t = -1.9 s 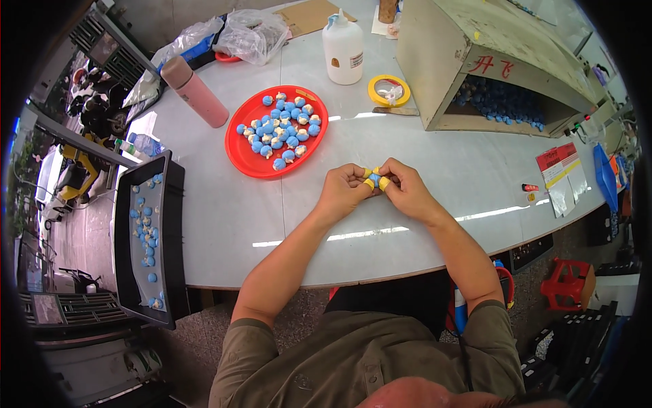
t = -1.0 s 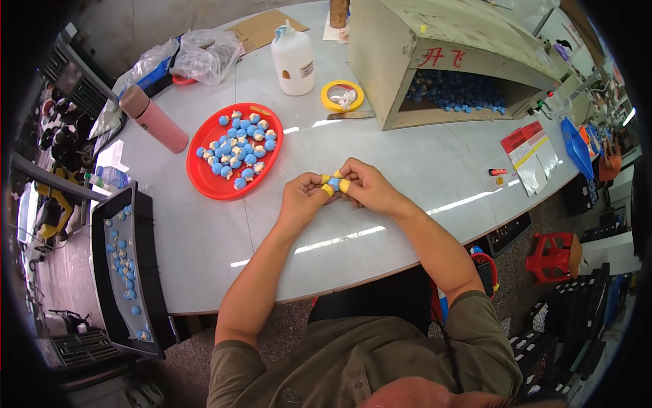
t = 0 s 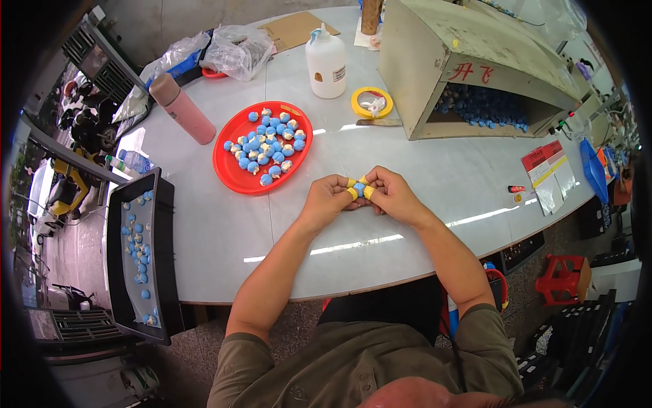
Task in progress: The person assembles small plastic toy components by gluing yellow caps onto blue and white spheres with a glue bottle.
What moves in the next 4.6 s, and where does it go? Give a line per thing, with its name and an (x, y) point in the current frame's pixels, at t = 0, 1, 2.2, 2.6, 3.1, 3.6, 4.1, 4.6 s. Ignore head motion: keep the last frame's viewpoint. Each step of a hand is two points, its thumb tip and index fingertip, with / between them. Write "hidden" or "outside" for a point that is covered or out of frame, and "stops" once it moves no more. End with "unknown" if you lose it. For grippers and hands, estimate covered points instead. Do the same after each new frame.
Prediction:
red round plastic tray: (263, 147) (263, 147) (238, 163) (110, 235) (100, 271) (72, 274) (231, 174) (254, 166)
pile of blue and white toy spheres: (266, 145) (266, 145) (246, 153) (115, 222) (111, 265) (138, 258) stops
blue and white toy sphere: (360, 189) (348, 176) hidden hidden hidden hidden hidden hidden
left hand: (356, 190)/(358, 187) (348, 176)/(347, 173) (207, 195)/(206, 190) (100, 268)/(95, 261) (90, 284)/(77, 279) (71, 285)/(58, 270) (194, 203)/(193, 187) (209, 190)/(191, 186)
right hand: (368, 189)/(365, 186) (368, 179)/(363, 172) (372, 164)/(368, 161) (375, 168)/(370, 163) (375, 166)/(370, 160) (372, 167)/(366, 162) (364, 174)/(361, 167) (359, 172)/(357, 165)

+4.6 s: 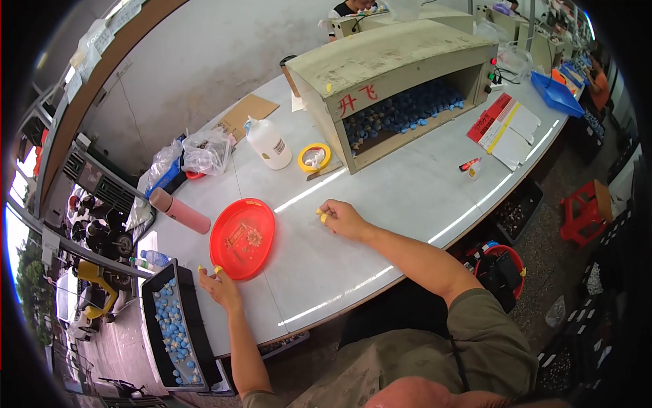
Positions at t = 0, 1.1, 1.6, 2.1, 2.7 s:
blue and white toy sphere: hidden (386, 137) (340, 214) (340, 218) (333, 233)
left hand: (216, 267)/(203, 268) (341, 221)/(337, 213) (345, 211)/(340, 209) (348, 217)/(348, 212) (339, 234)/(339, 229)
right hand: (323, 217)/(320, 212) (384, 140)/(388, 131) (353, 213)/(343, 202) (364, 216)/(357, 201) (462, 171)/(477, 156)

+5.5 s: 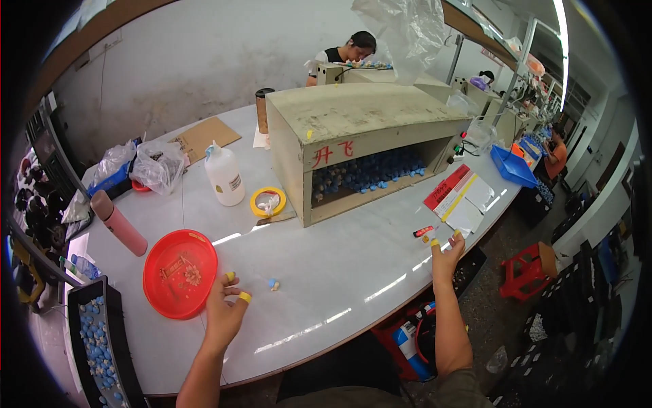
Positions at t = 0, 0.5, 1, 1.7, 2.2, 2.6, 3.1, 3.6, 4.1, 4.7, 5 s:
blue and white toy sphere: (273, 285) (274, 283) (276, 296) (280, 304) (280, 304) (278, 301) (276, 299) (277, 298) (277, 299) (275, 296) (272, 295)
small glue squeeze bottle: (427, 238) (435, 236) (308, 278) (299, 301) (296, 301) (296, 308) (297, 310) (297, 309) (301, 306) (370, 269) (444, 241)
left hand: (250, 296)/(234, 274) (287, 290)/(274, 273) (279, 299)/(283, 290) (288, 309)/(290, 301) (287, 310)/(291, 301) (284, 304)/(288, 298) (283, 302)/(285, 296) (283, 303)/(286, 297) (283, 304)/(286, 297) (280, 300)/(282, 294) (274, 300)/(273, 292)
right hand: (436, 241)/(458, 232) (432, 239)/(440, 236) (310, 285)/(310, 270) (305, 305)/(304, 295) (302, 306)/(301, 295) (298, 311)/(301, 303) (296, 313)/(299, 303) (296, 312)/(299, 302) (298, 309)/(300, 299) (364, 276)/(371, 264) (433, 244)/(445, 240)

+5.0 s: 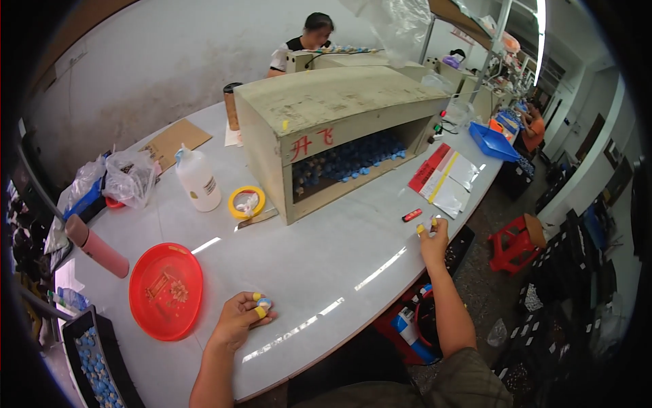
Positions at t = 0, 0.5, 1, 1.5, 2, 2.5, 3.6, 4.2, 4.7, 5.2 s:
blue and white toy sphere: (264, 304) (269, 303) (270, 303) (262, 292) (256, 288) (262, 288) (266, 289) stops
small blue toy cap: hidden hidden hidden (307, 233) (271, 293) stops
left hand: (266, 307)/(265, 298) (270, 305)/(269, 296) (270, 305)/(271, 296) (264, 295)/(261, 285) (259, 289)/(254, 283) (263, 291)/(259, 285) (264, 294)/(262, 285) stops
right hand: (422, 228)/(434, 222) (395, 227)/(399, 222) (335, 189)/(330, 182) (314, 236)/(312, 236) (276, 298)/(276, 292) (277, 289)/(272, 276) (276, 291)/(271, 280) stops

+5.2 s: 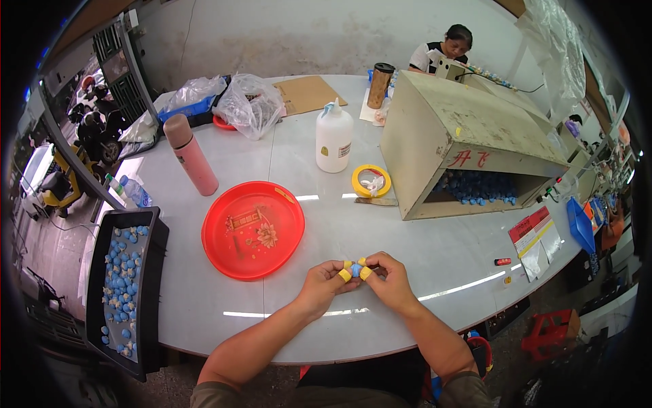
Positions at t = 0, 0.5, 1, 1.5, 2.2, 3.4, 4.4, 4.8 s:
right hand: (363, 272)/(364, 264) (355, 269)/(356, 270) (355, 268)/(360, 275) (359, 269)/(363, 277) (360, 268)/(364, 277) (358, 273)/(355, 266) stops

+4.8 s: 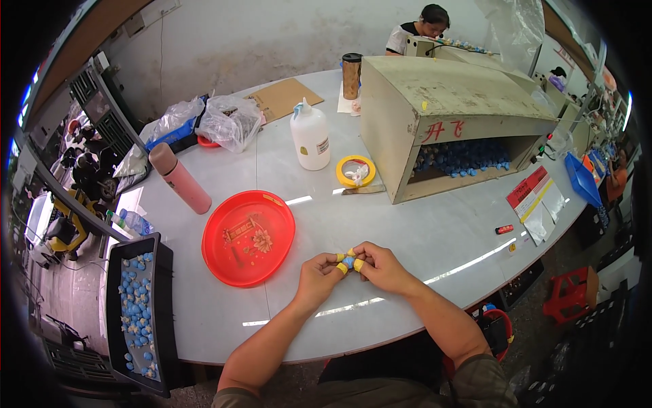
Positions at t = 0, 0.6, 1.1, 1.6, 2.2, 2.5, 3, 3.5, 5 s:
blue and white toy sphere: (348, 262) (350, 266) (346, 264) (342, 263) (245, 226) stops
small glue squeeze bottle: (512, 247) (512, 247) (512, 247) (512, 247) (512, 247) (512, 247) (512, 247) (512, 247) (382, 275)
small blue toy cap: (348, 261) (350, 265) (347, 263) (343, 260) (240, 232) (240, 232) hidden hidden hidden
blue and white toy sphere: hidden hidden hidden hidden hidden hidden (373, 250) (334, 261) (356, 278)
left hand: (345, 265)/(345, 258) (346, 268)/(347, 264) (340, 257)/(344, 257) (343, 258)/(345, 258) (267, 240)/(287, 229) (307, 245)/(316, 240) (355, 268)/(346, 253) (335, 261)/(336, 255) (354, 277)/(358, 271)
right hand: (360, 264)/(352, 256) (362, 267)/(355, 260) (354, 262)/(350, 259) (353, 261)/(348, 256) (399, 215)/(399, 207) (413, 184)/(419, 180) (376, 256)/(382, 244) (436, 260)/(452, 244) (373, 276)/(376, 266)

